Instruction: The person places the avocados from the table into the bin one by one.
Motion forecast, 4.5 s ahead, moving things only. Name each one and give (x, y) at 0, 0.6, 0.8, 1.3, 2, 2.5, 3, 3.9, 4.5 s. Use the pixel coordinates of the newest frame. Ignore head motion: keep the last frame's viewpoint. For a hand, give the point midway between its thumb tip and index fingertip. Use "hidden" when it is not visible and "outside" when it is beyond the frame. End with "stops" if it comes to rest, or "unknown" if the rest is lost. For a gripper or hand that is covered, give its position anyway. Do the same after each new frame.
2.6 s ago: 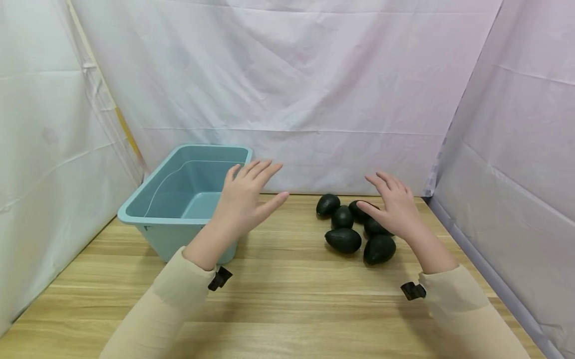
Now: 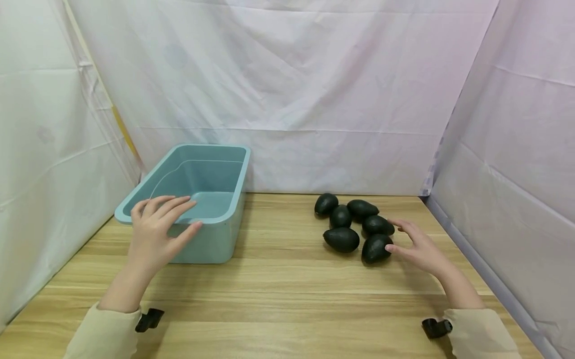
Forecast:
left hand: (197, 215) (190, 217) (188, 219) (188, 223) (185, 227) (180, 227) stops
right hand: (390, 235) (391, 238) (390, 240) (389, 244) stops

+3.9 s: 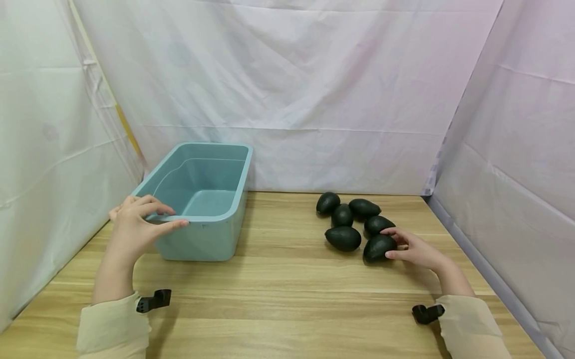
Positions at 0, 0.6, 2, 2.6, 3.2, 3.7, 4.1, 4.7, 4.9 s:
dark green avocado: (380, 248) (381, 249) (383, 242) (384, 238) (383, 235) (383, 231) (382, 228) (379, 224) (376, 223)
right hand: (386, 245) (388, 245) (391, 238) (391, 234) (390, 231) (390, 229) (391, 226) (388, 222) (384, 219)

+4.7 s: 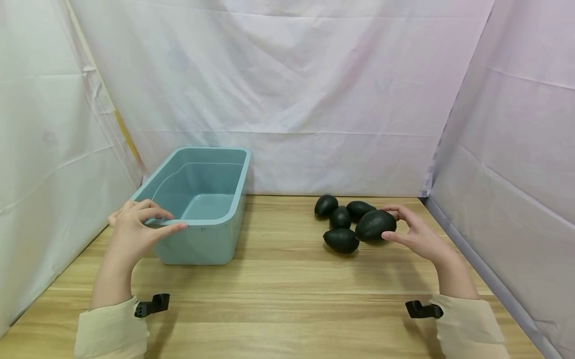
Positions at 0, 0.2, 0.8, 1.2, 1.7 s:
dark green avocado: (376, 225) (373, 224) (362, 219) (351, 215) (337, 211)
right hand: (384, 223) (381, 220) (370, 215) (359, 212) (345, 207)

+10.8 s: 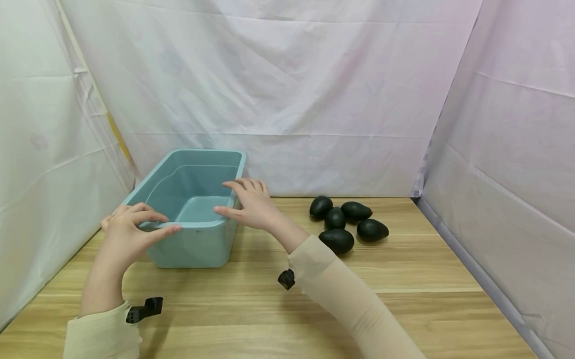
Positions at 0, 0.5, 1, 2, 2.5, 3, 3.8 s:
right hand: (218, 196) (229, 193) (241, 191) (284, 198) (301, 203) (316, 206) (335, 213)

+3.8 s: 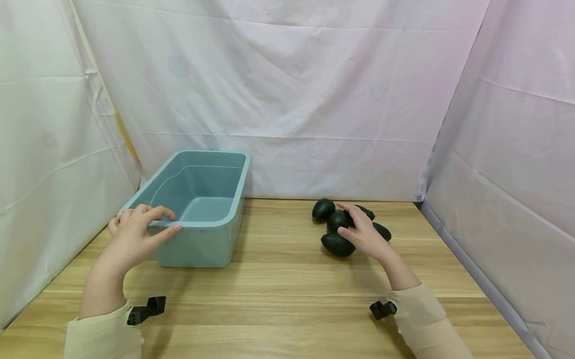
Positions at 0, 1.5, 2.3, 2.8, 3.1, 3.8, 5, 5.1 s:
right hand: (337, 215) (346, 234) (346, 237) stops

